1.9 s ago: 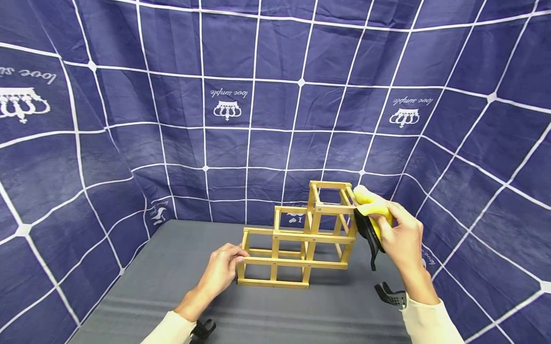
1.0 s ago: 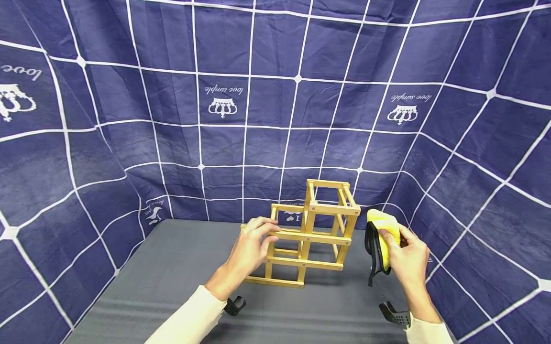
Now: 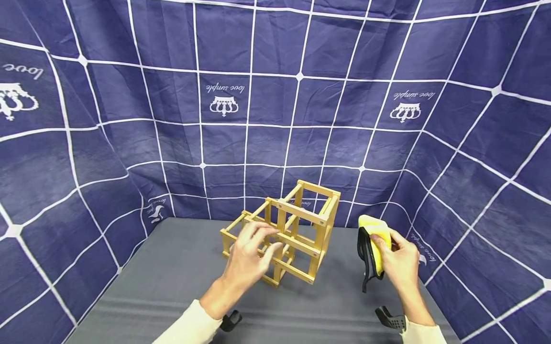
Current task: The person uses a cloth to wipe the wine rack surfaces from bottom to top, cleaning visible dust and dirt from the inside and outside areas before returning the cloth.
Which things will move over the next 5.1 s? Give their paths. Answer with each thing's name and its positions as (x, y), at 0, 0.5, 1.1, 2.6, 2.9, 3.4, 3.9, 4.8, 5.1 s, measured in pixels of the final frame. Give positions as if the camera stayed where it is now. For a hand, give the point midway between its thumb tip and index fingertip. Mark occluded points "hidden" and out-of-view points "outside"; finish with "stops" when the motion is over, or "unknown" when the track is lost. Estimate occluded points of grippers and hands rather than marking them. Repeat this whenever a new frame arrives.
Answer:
yellow and black cloth: (373, 246) (365, 246) (368, 246) (289, 286) (282, 281) (291, 279) (289, 279) (338, 267) (315, 278)
left hand: (276, 240) (316, 252) (301, 260) (271, 245) stops
right hand: (375, 234) (368, 235) (371, 235) (282, 272) (274, 269) (285, 281) (280, 281) (341, 261) (315, 263)

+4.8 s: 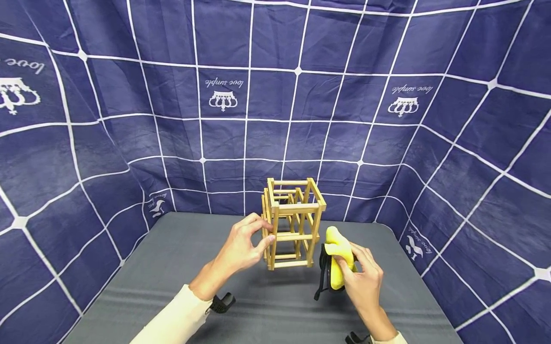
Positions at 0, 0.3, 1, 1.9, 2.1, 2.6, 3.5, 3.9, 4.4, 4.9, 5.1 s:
yellow and black cloth: (335, 259) (313, 270) (308, 269) (312, 271) (321, 265) (321, 240) (308, 246) (312, 243) (309, 234) (305, 237) (310, 236)
left hand: (270, 237) (270, 237) (272, 238) (269, 238) (270, 238) (270, 239) (270, 238) (268, 236) (266, 209) (269, 207) (271, 207)
right hand: (338, 253) (312, 255) (305, 257) (309, 259) (319, 256) (324, 229) (313, 234) (314, 230) (296, 241) (287, 239) (295, 240)

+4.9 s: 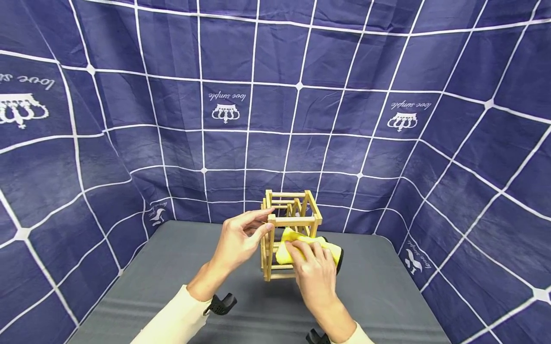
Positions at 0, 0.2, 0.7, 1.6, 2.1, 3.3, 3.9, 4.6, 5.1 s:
yellow and black cloth: (305, 249) (309, 249) (298, 252) (272, 268) (291, 261) (305, 216) (312, 224) (316, 205) (316, 215)
left hand: (269, 219) (271, 219) (271, 219) (266, 217) (266, 217) (267, 219) (267, 229) (269, 236) (266, 236)
right hand: (287, 252) (295, 253) (282, 255) (269, 251) (291, 243) (282, 224) (309, 220) (314, 196) (314, 207)

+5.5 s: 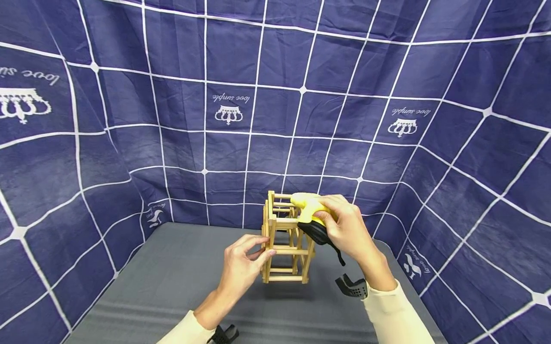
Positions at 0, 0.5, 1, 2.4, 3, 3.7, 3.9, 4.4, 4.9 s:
yellow and black cloth: (313, 215) (279, 206) (280, 212) (344, 230) (333, 252) (331, 264) (331, 265) (331, 269) (326, 276)
left hand: (269, 251) (271, 251) (271, 252) (254, 244) (293, 254) (294, 253) (287, 253) (270, 250) (253, 242)
right hand: (311, 209) (272, 202) (272, 207) (351, 218) (339, 244) (335, 255) (336, 257) (334, 259) (321, 269)

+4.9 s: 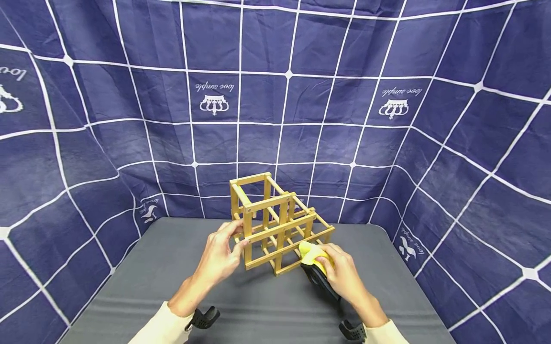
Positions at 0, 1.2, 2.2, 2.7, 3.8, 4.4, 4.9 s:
yellow and black cloth: (317, 264) (288, 278) (324, 279) (278, 278) (277, 274) (292, 273) (313, 272)
left hand: (241, 233) (240, 227) (232, 223) stops
right hand: (313, 257) (277, 283) (312, 278) (265, 279) (269, 270) (286, 273) (308, 272)

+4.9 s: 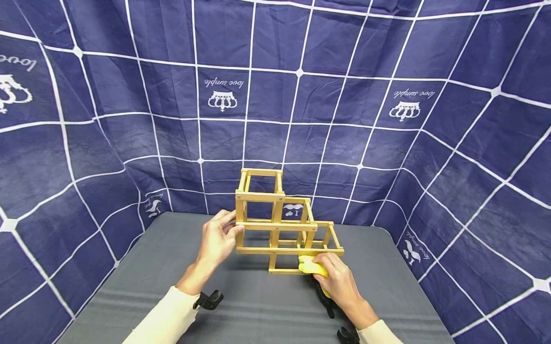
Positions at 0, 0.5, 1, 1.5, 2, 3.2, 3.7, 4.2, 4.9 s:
yellow and black cloth: (318, 273) (312, 277) (315, 272) (339, 273) (342, 275) (332, 271) (298, 272) (254, 275) (245, 274)
right hand: (313, 273) (306, 278) (309, 269) (334, 272) (338, 275) (330, 261) (297, 259) (252, 260) (245, 258)

